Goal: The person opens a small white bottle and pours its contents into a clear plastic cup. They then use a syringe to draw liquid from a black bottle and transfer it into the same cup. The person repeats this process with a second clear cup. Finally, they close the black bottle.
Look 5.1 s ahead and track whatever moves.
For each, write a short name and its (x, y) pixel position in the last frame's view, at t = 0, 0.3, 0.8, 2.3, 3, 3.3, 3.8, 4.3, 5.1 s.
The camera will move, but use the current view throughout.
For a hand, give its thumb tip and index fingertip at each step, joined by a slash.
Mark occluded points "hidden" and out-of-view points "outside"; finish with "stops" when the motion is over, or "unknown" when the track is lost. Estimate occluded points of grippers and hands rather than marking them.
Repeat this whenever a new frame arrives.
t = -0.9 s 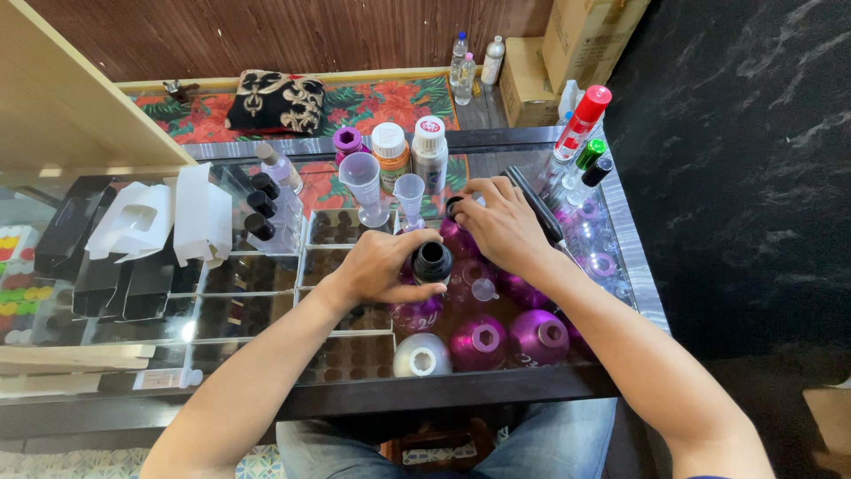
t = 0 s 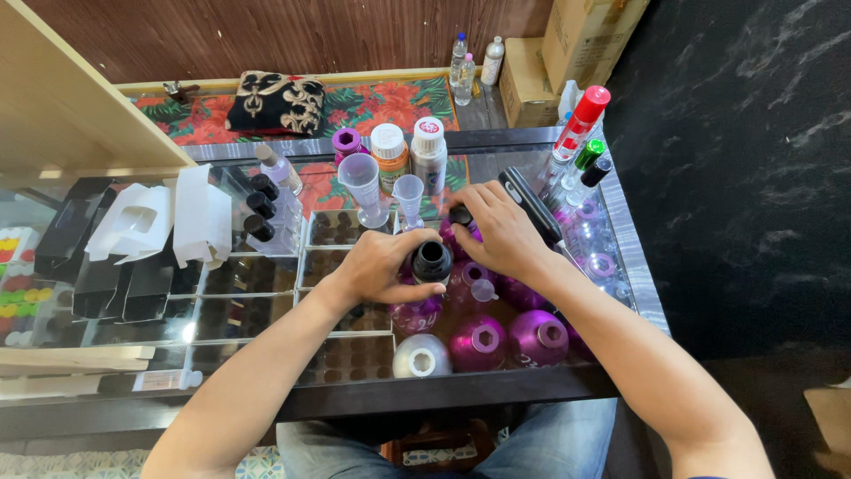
left hand: (442, 288)/(442, 240) (443, 288)/(442, 240) (442, 287)/(442, 241) (443, 289)/(439, 244) (439, 249)/(442, 249) (428, 246)/(440, 260) (430, 245)/(450, 244) (431, 247)/(452, 243) (450, 290)/(457, 252)
right hand: (452, 227)/(453, 209) (449, 233)/(448, 207) (452, 228)/(458, 211) (436, 258)/(432, 257) (434, 244)/(423, 243) (435, 244)/(420, 236) (434, 242)/(413, 244) (435, 244)/(415, 250) (466, 222)/(456, 199)

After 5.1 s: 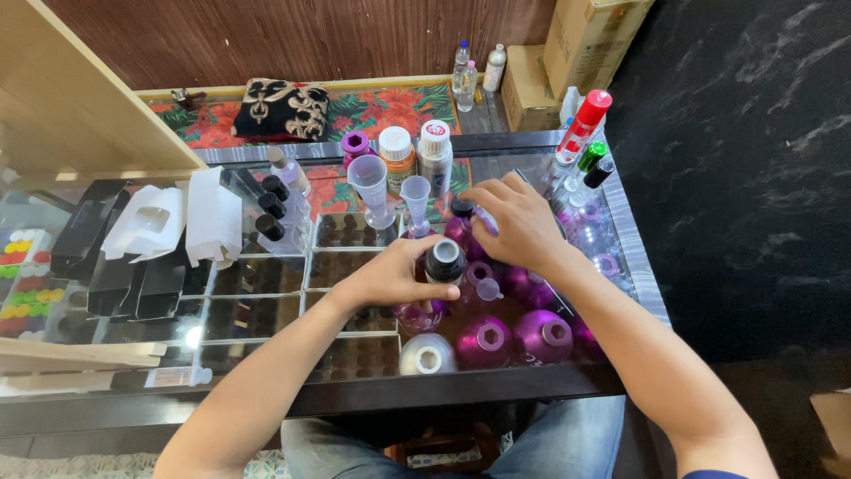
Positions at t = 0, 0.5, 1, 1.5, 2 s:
black screw cap: (461, 208) (469, 201) (450, 240) stops
right hand: (472, 221)/(462, 199) (466, 214)/(459, 193) (442, 254)/(440, 228) (452, 258)/(455, 232) (444, 266)/(469, 242)

